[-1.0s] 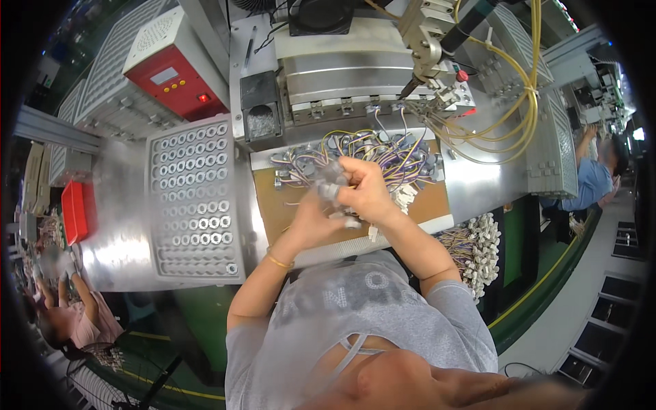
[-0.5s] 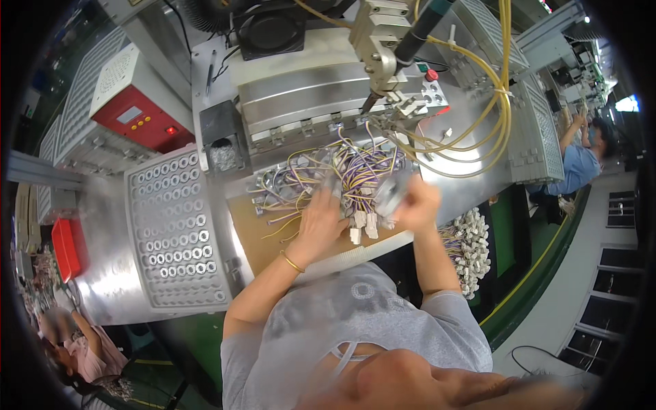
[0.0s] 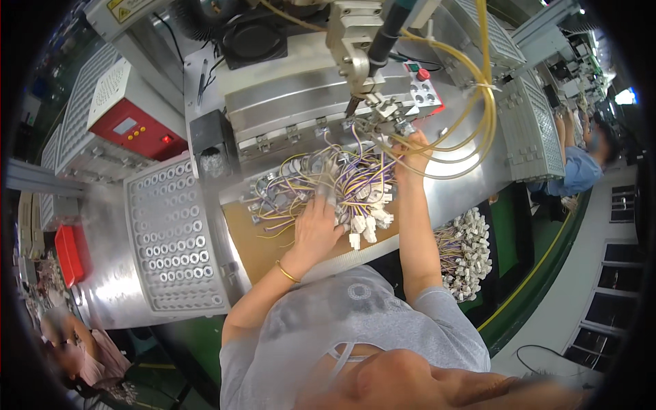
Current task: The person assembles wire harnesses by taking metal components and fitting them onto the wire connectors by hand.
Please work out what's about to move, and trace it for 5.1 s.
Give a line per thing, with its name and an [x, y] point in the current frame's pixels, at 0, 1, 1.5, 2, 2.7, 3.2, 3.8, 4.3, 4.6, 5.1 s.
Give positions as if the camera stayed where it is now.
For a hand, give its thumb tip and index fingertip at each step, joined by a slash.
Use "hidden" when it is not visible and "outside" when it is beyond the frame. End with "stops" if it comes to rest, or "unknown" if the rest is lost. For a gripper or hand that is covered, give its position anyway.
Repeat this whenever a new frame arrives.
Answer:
purple and yellow wire harness with grey connector: hidden hidden hidden hidden [267, 216] [265, 219] [268, 225] [284, 192] [292, 171] [278, 164]
small round metal ring: hidden hidden hidden hidden hidden [244, 238] [260, 231] [275, 183] [277, 150] [270, 145]
left hand: [340, 228]/[331, 203] [239, 235]/[240, 217] [237, 237]/[233, 222] [237, 250]/[236, 236] [166, 279]/[156, 277] [252, 244]/[242, 222] [260, 239]/[256, 223] [271, 233]/[270, 211] [276, 242]/[278, 231] [242, 247]/[241, 237]
right hand: [410, 129]/[411, 139] [414, 115]/[410, 123] [432, 109]/[437, 101] [419, 155]/[420, 151] [267, 225]/[270, 223] [269, 229]/[269, 226] [273, 237]/[276, 233] [281, 187]/[276, 183] [293, 154]/[290, 157] [290, 165]/[296, 168]

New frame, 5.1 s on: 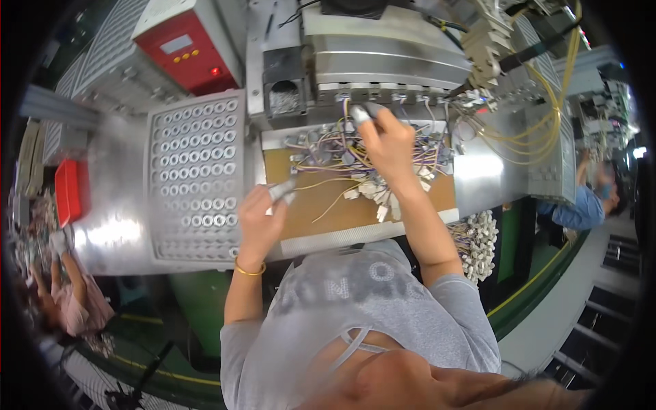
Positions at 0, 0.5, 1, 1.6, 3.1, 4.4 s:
purple and yellow wire harness with grey connector: hidden hidden [332, 165] [333, 173] [379, 121] [374, 115]
small round metal ring: hidden hidden [256, 192] [321, 185] [377, 105] [372, 97]
left hand: [285, 197]/[289, 185] [189, 223]/[180, 225] [256, 198]/[251, 179] [318, 197]/[315, 172] [281, 199]/[278, 187] [233, 238]/[225, 231]
right hand: [358, 122]/[362, 127] [331, 181]/[330, 170] [330, 183]/[339, 180] [332, 185]/[334, 181] [385, 117]/[383, 122] [336, 182]/[334, 180]

